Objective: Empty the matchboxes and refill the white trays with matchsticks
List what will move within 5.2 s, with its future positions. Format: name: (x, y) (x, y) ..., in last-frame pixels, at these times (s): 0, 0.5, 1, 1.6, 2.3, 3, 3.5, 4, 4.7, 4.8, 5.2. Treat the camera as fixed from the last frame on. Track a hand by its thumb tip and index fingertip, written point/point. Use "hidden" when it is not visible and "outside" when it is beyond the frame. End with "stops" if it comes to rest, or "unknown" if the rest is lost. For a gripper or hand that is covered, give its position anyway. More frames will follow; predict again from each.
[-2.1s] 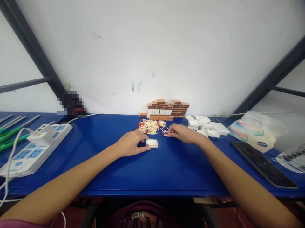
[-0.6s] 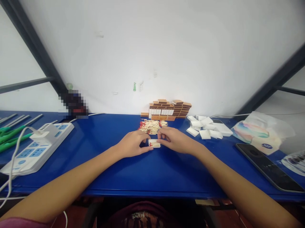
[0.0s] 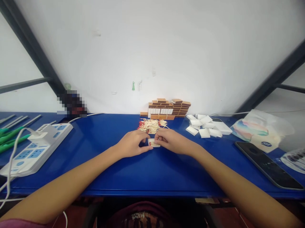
red-tipped matchstick: hidden (167, 132) (166, 133) (158, 135) (153, 143) hidden hidden hidden hidden hidden hidden
red-tipped matchstick: hidden hidden hidden hidden hidden hidden (168, 132) (167, 132) (167, 130) (167, 131) (159, 132)
right hand: (156, 140)/(158, 143) (169, 129)/(169, 131) (168, 133)/(171, 135) (161, 135)/(164, 137) (154, 142)/(157, 144) (158, 135)/(158, 138) (169, 129)/(170, 130) (169, 130)/(171, 132) (169, 129)/(170, 131) (169, 129)/(171, 131) (163, 131)/(164, 133)

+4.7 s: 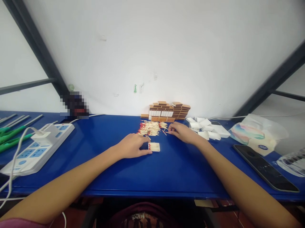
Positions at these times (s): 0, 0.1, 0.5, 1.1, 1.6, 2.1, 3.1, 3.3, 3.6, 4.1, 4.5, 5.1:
red-tipped matchstick: (167, 132) (168, 133) (160, 134) (153, 143) hidden hidden hidden hidden hidden hidden hidden hidden
red-tipped matchstick: (164, 133) (164, 133) (164, 133) (164, 133) (164, 133) (164, 134) (160, 134) (161, 135) (161, 134) (154, 140) hidden hidden
right hand: (170, 131)/(170, 133) (170, 131)/(171, 133) (163, 133)/(165, 135) (155, 143)/(157, 144) (170, 128)/(170, 129) (168, 133)/(170, 135) (163, 134)/(163, 135) (167, 134)/(167, 135) (166, 133)/(166, 136) (159, 138)/(160, 141) (173, 127)/(174, 129) (169, 126)/(171, 128)

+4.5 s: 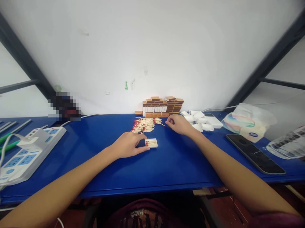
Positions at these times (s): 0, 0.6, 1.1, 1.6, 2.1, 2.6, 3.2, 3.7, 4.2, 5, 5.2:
white matchbox tray: (151, 143) (149, 142) (147, 138) (147, 136) (148, 138) (148, 141) stops
red-tipped matchstick: (162, 124) (162, 122) (150, 126) (146, 132) (147, 136) (147, 141) (147, 142) hidden hidden hidden hidden
red-tipped matchstick: hidden hidden hidden hidden hidden hidden hidden (159, 123) (160, 125) (148, 138) (148, 139)
left hand: (149, 148)/(146, 140) (148, 148)/(145, 142) (146, 144)/(142, 139) (146, 142)/(142, 137) (146, 143)/(143, 136) (147, 145)/(143, 141) stops
right hand: (167, 122)/(169, 124) (163, 122)/(165, 124) (152, 126)/(152, 126) (147, 131)/(148, 133) (149, 136)/(151, 138) (148, 141)/(149, 144) (149, 141)/(149, 144) (162, 124)/(163, 125) (163, 124)/(163, 126) (152, 137)/(153, 139) (151, 137)/(152, 139)

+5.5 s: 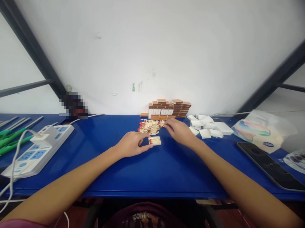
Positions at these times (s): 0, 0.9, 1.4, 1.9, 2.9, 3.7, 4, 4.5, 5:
white matchbox tray: (155, 141) (153, 144) (152, 143) (151, 141) (151, 134) (152, 133) (152, 137) (153, 139) (153, 140)
red-tipped matchstick: hidden (165, 126) (168, 122) (164, 122) (158, 126) (158, 125) (154, 133) (154, 136) (153, 139)
left hand: (151, 146)/(150, 139) (151, 149)/(149, 143) (150, 148)/(148, 142) (149, 145)/(146, 141) (151, 138)/(146, 133) (151, 138)/(147, 133) (151, 141)/(149, 134) (151, 143)/(150, 136) (151, 144)/(151, 136)
right hand: (166, 126)/(165, 128) (168, 125)/(169, 127) (171, 123)/(173, 125) (166, 123)/(168, 126) (159, 127)/(160, 129) (161, 126)/(162, 128) (159, 132)/(159, 133) (157, 136)/(157, 137) (155, 140)/(154, 139)

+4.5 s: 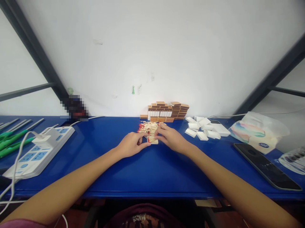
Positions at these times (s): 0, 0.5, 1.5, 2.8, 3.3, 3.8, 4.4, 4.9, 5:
red-tipped matchstick: (171, 132) (171, 132) (171, 132) (171, 132) (167, 132) (152, 141) hidden hidden hidden
red-tipped matchstick: hidden hidden hidden hidden hidden hidden (162, 130) (165, 134) (167, 138)
left hand: (150, 144)/(150, 137) (150, 145)/(150, 138) (151, 147)/(150, 141) stops
right hand: (156, 137)/(156, 138) (155, 141)/(154, 141) (156, 140)/(155, 141) (173, 127)/(173, 128) (171, 131)/(172, 133) (156, 139)/(157, 141) (162, 131)/(164, 131) (164, 133)/(170, 137) (164, 132)/(170, 138)

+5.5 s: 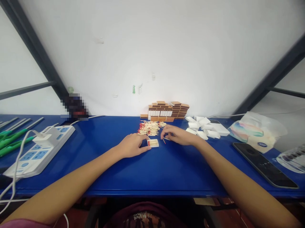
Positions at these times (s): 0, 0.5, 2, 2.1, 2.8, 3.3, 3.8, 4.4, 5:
red-tipped matchstick: (164, 141) (166, 140) (152, 141) (152, 141) hidden hidden hidden hidden hidden
red-tipped matchstick: hidden hidden hidden hidden (164, 128) (164, 129) (166, 130) (160, 134) (153, 139)
right hand: (167, 137)/(162, 140) (167, 140)/(167, 139) (155, 141)/(155, 142) (155, 141)/(155, 142) (168, 127)/(168, 129) (168, 129)/(167, 129) (169, 129)/(170, 131) (163, 132)/(164, 135) (157, 139)/(158, 141)

